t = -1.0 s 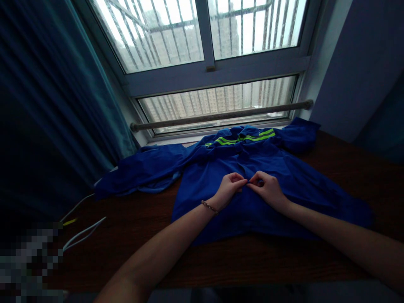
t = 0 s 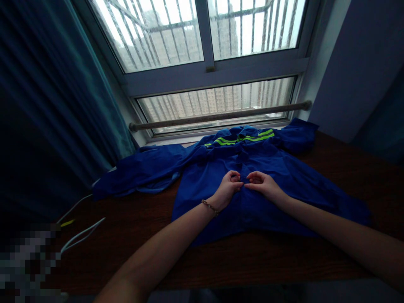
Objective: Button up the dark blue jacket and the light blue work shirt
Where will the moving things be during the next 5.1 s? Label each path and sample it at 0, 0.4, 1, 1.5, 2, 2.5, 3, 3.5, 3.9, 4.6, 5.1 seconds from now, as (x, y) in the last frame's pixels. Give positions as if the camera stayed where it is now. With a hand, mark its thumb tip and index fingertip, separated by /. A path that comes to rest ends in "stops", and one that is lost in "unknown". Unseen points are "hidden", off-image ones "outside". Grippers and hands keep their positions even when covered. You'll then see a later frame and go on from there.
left hand: (245, 185)/(239, 176) (247, 185)/(240, 176) (248, 186)/(241, 177) (248, 187)/(243, 178) (248, 183)/(241, 177) (242, 177)/(237, 173) (237, 198)/(241, 166) (247, 185)/(241, 172) (257, 205)/(251, 201) (245, 186)/(245, 185) (246, 180)/(243, 181)
right hand: (246, 186)/(248, 179) (247, 184)/(249, 179) (248, 177)/(249, 183) (249, 177)/(252, 185) (248, 177)/(252, 184) (243, 198)/(247, 197) (245, 214)/(244, 202) (254, 175)/(255, 173) (258, 172)/(259, 166) (248, 183)/(249, 182) (253, 173)/(249, 180)

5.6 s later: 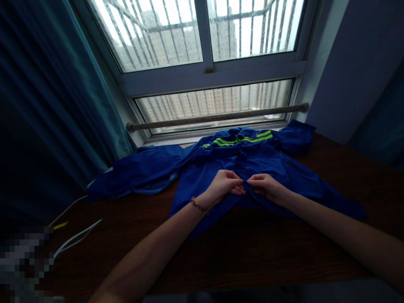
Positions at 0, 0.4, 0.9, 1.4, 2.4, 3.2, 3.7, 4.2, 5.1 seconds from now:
left hand: (245, 182)/(242, 183) (247, 180)/(244, 185) (240, 185)/(239, 182) (241, 183)/(238, 178) (244, 187)/(239, 177) (242, 189)/(240, 178) (241, 190)/(240, 180) (242, 188)/(239, 179) (252, 187)/(244, 190)

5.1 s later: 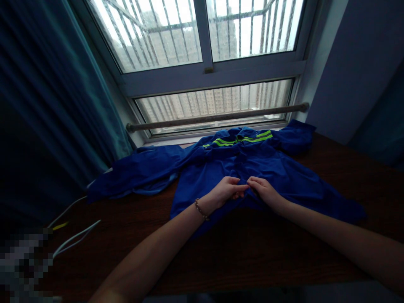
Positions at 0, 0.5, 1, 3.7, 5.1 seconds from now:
dark blue jacket with reflective stripes: (244, 174) (244, 174) (244, 178) (250, 181) (250, 186)
left hand: (251, 188)/(243, 191) (250, 189)/(245, 190) (237, 214)/(230, 205) (212, 152)/(207, 149) (242, 153)/(243, 154)
right hand: (247, 182)/(251, 189) (249, 181)/(255, 188) (262, 196)/(267, 195) (313, 106)/(312, 93) (254, 145)/(249, 141)

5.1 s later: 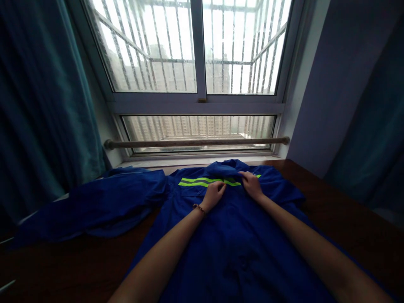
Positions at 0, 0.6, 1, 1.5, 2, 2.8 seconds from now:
left hand: (228, 185)/(229, 187) (201, 179)/(203, 174) (202, 190)/(205, 187) (204, 164)/(203, 163) (193, 159)/(194, 162) (184, 180)/(190, 173)
right hand: (241, 177)/(236, 172) (261, 186)/(256, 182) (274, 166)/(275, 165) (282, 161)/(283, 159) (268, 162)/(270, 157) (267, 177)/(270, 174)

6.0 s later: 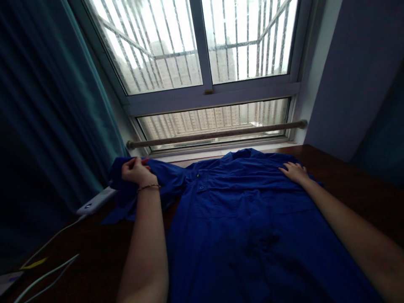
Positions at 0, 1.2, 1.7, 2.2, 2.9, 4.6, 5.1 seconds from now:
dark blue jacket with reflective stripes: (251, 221) (257, 218) (261, 218) (260, 217) (261, 219) (264, 197) (270, 235)
left hand: (139, 158)/(140, 158) (207, 175)/(202, 173) (214, 176)/(210, 172) (214, 175)/(204, 171) (220, 176)/(217, 171) (180, 180)/(179, 171) (179, 226)/(182, 216)
right hand: (280, 168)/(283, 165) (269, 159)/(270, 159) (293, 166)/(297, 166) unknown

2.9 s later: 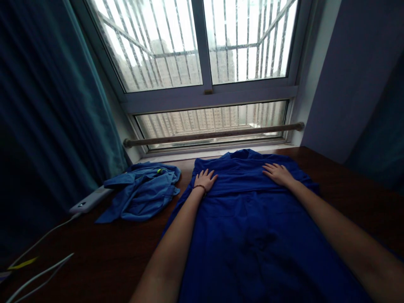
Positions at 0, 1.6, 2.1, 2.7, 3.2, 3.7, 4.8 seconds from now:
dark blue jacket with reflective stripes: (258, 219) (261, 196) (267, 234) (268, 238) (263, 231) (262, 233) (263, 235)
left hand: (218, 176)/(215, 171) (178, 178)/(177, 169) (176, 225)/(179, 215) (184, 234)/(187, 211) (237, 200)/(232, 203) (231, 197)/(226, 196) (191, 222)/(185, 225)
right hand: (264, 173)/(263, 167) (342, 154)/(341, 147) unknown

